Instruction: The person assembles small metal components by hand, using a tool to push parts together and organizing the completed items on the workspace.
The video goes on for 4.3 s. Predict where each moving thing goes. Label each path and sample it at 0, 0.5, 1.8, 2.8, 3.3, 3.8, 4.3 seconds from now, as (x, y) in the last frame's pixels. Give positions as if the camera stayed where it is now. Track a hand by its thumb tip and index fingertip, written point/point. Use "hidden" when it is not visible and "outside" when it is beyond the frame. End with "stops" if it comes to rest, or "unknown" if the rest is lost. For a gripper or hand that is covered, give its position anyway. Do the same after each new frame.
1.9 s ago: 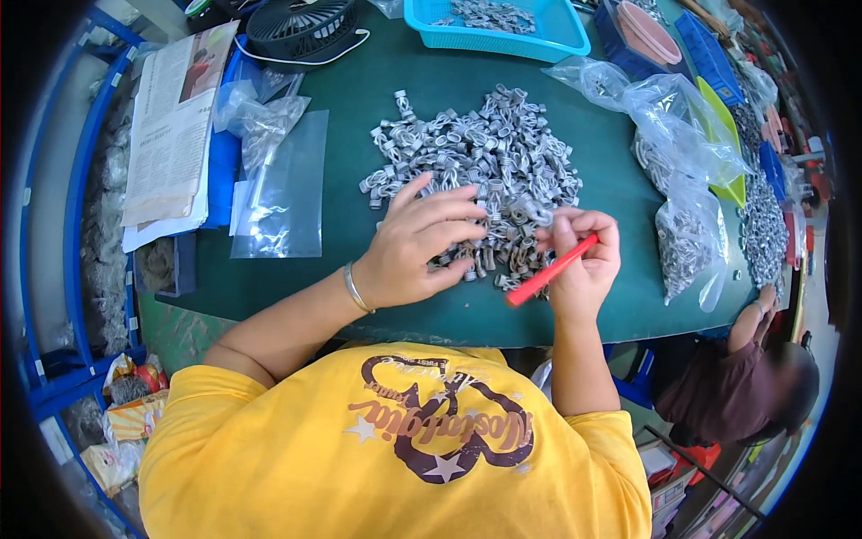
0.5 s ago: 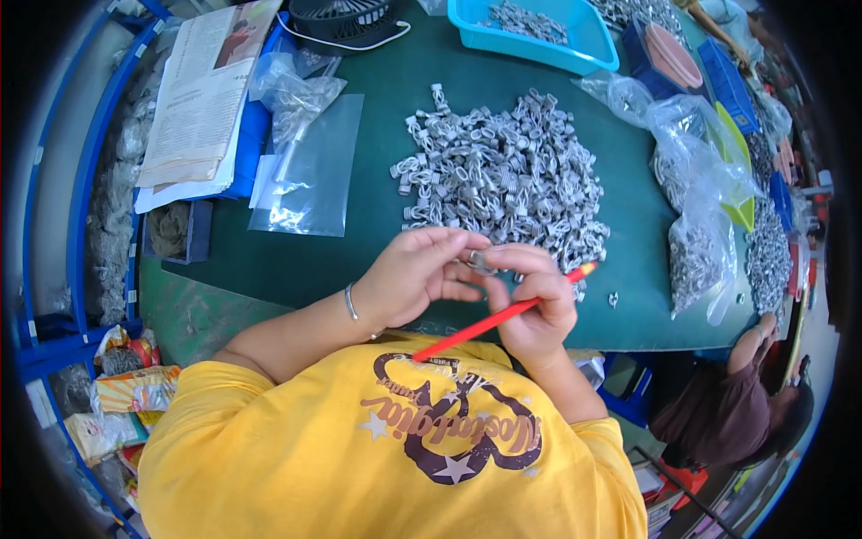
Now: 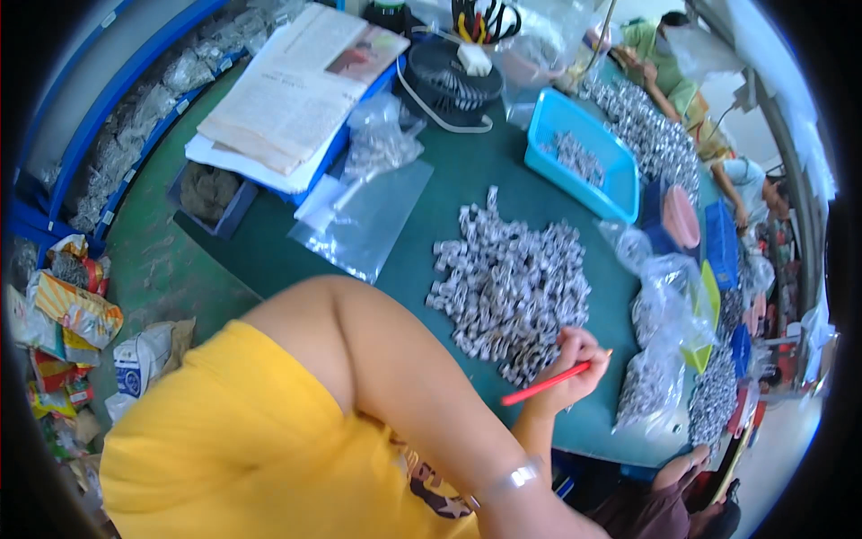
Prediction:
red pencil-shaped tool: (555, 379) (564, 346) (495, 347) (457, 407) (485, 400) (474, 388) (491, 425)
gray twisted metal link: hidden hidden hidden (437, 351) (420, 333) (414, 358) (420, 364)
left hand: outside outside outside (425, 310)/(457, 323) (438, 339)/(448, 323) (438, 367)/(443, 354) (444, 380)/(452, 364)
right hand: (571, 336)/(576, 352) (545, 318)/(546, 337) (547, 316)/(550, 331) (466, 364)/(487, 373) (483, 372)/(493, 382) (476, 366)/(481, 366) (489, 378)/(502, 385)

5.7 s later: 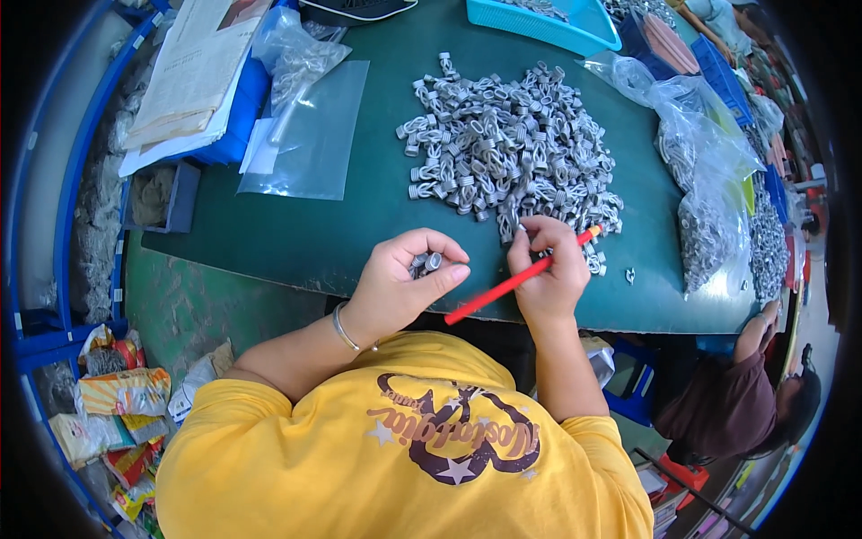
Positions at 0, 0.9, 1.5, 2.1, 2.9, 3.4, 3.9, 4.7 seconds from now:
red pencil-shaped tool: (523, 276) (526, 325) (520, 276) (534, 321) (529, 278) (550, 315) (511, 333) (531, 262)
gray twisted metal link: (509, 224) (492, 271) hidden hidden hidden hidden hidden hidden
gray twisted metal link: hidden hidden (508, 227) (486, 279) hidden hidden hidden hidden
gray twisted metal link: hidden hidden hidden hidden (522, 227) (487, 275) (469, 262) hidden
handful of gray metal links: (424, 264) (430, 272) (419, 247) (434, 279) (420, 252) (438, 272) (441, 256) (427, 237)
left hand: (462, 273)/(461, 254) (471, 287)/(476, 260) (450, 249)/(450, 246) (475, 289)/(474, 265) (454, 251)/(460, 248) (472, 286)/(471, 259) (462, 257)/(472, 236) (461, 243)/(460, 233)
right hand: (520, 233)/(539, 243) (500, 288)/(541, 296) (512, 245)/(530, 253) (501, 282)/(529, 277) (521, 247)/(538, 254) (514, 271)/(536, 271) (483, 296)/(516, 310) (515, 225)/(544, 229)

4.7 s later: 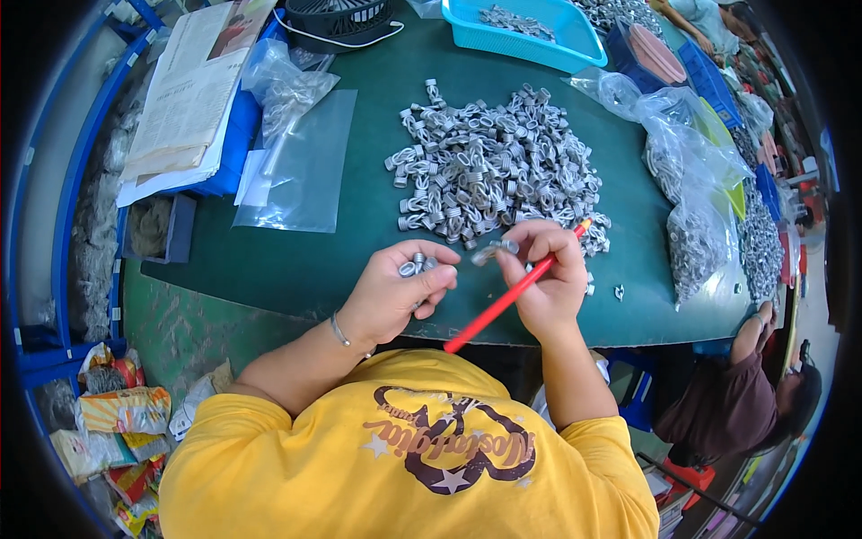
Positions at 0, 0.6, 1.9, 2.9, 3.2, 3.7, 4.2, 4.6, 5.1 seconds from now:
red pencil-shaped tool: (519, 287) (516, 326) (552, 242) (525, 332) (508, 357) (519, 238) (523, 327) (521, 324) (428, 329)
gray twisted metal link: (494, 251) (473, 288) hidden hidden hidden hidden hidden hidden hidden
gray twisted metal link: hidden hidden (540, 188) (493, 282) (458, 284) hidden hidden hidden hidden
handful of gray metal links: (418, 267) (425, 289) (424, 265) (436, 289) (441, 293) (408, 275) (423, 281) (429, 292) hidden
left hand: (450, 272)/(449, 262) (461, 299)/(457, 276) (422, 238)/(439, 229) (473, 299)/(473, 275) (445, 261)/(463, 252) (433, 254)/(427, 250) (460, 296)/(455, 270) (467, 303)/(465, 281) (400, 226)/(455, 237)
right hand: (502, 252)/(530, 255) (499, 285)/(523, 281) (553, 201)/(570, 214) (507, 296)/(542, 294) (488, 305)/(517, 319) (513, 212)/(530, 216) (499, 280)/(525, 285) (495, 291)/(529, 281) (406, 310)/(411, 292)

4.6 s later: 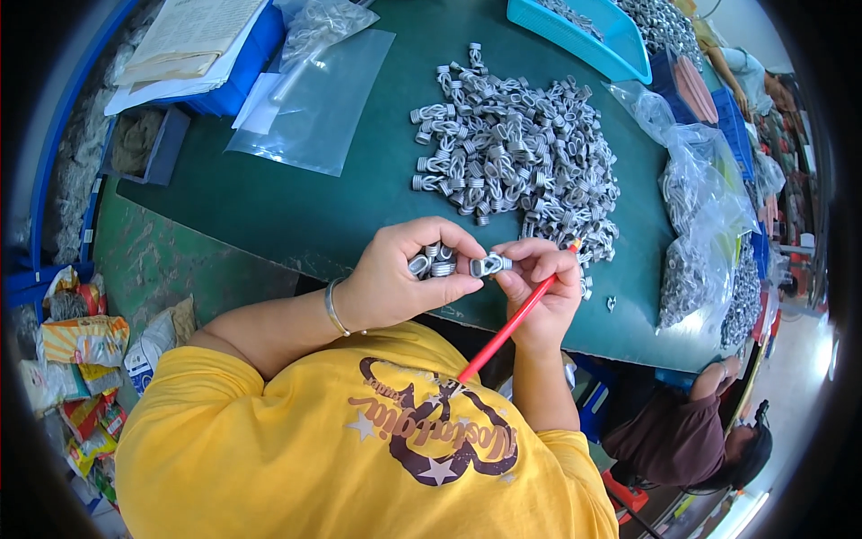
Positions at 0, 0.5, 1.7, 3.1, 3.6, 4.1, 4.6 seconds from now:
red pencil-shaped tool: (520, 314) (427, 302) (560, 420) (527, 299) (548, 321) (543, 299) (537, 316)
left hand: (471, 282)/(474, 257) (413, 184)/(470, 208) (438, 192)/(455, 165) (430, 264)/(435, 243) (432, 266)/(436, 245) (435, 269)/(439, 248) unknown
right hand: (500, 275)/(536, 272) (406, 277)/(417, 258) (580, 391)/(580, 393) (519, 241)/(521, 215) (496, 275)/(509, 279) (514, 247)/(519, 248) (483, 272)/(492, 274)

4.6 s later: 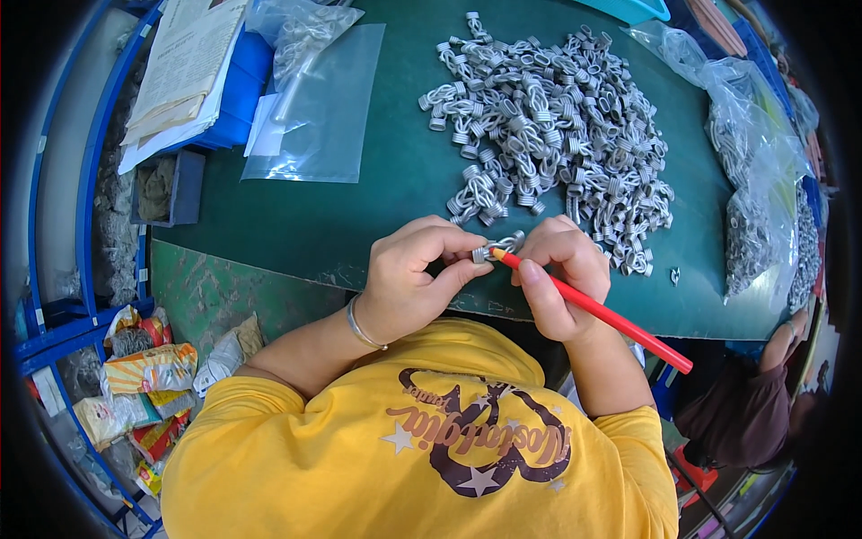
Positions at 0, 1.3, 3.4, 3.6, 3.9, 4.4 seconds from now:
red pencil-shaped tool: (591, 307) (560, 310) (790, 255) (783, 239) (763, 262) (617, 309)
gray twisted metal link: hidden (503, 252) (808, 209) (790, 206) hidden hidden
right hand: (526, 263)/(536, 264) (511, 269)/(549, 280) (810, 218)/(817, 235) (793, 213)/(801, 219) (778, 217)/(788, 222) (611, 231)/(629, 254)

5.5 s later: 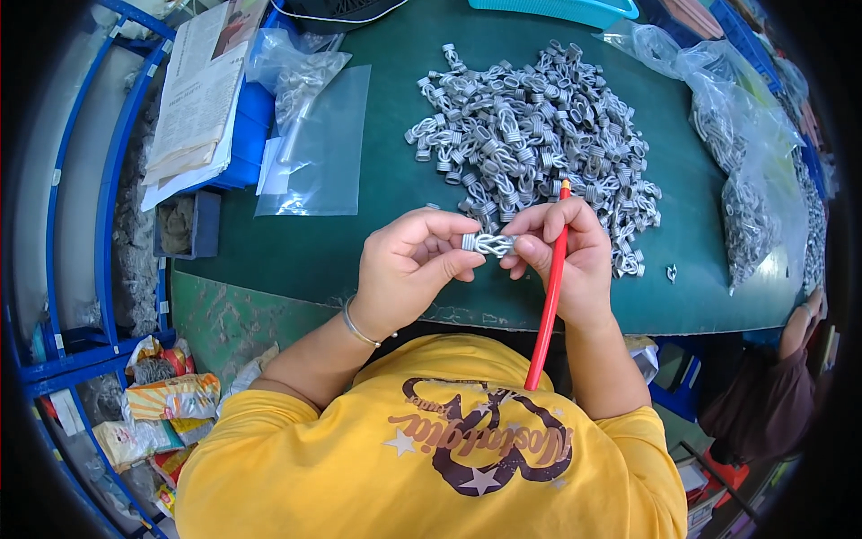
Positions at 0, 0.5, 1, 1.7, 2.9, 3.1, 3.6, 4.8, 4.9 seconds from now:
red pencil-shaped tool: (551, 286) (553, 287) (548, 288) (544, 297) (547, 316) (542, 327) (505, 272) (502, 300) (499, 266)
gray twisted metal link: (489, 244) (501, 242) (496, 249) (438, 260) (442, 273) (436, 270) (381, 243) hidden hidden
left hand: (473, 256)/(473, 227) (473, 262)/(472, 232) (473, 278)/(468, 252) (430, 214)/(465, 224) (482, 287)/(471, 259) (474, 279)/(471, 255) (414, 235)/(419, 227) (368, 220)/(373, 205) (364, 225)/(365, 215)
right hand: (523, 238)/(549, 234) (520, 257)/(568, 240) (516, 258)/(563, 238) (524, 241)/(554, 254) (519, 276)/(551, 266) (511, 296)/(563, 291) (498, 246)/(505, 240) (480, 265)/(503, 267) (467, 267)/(491, 259)

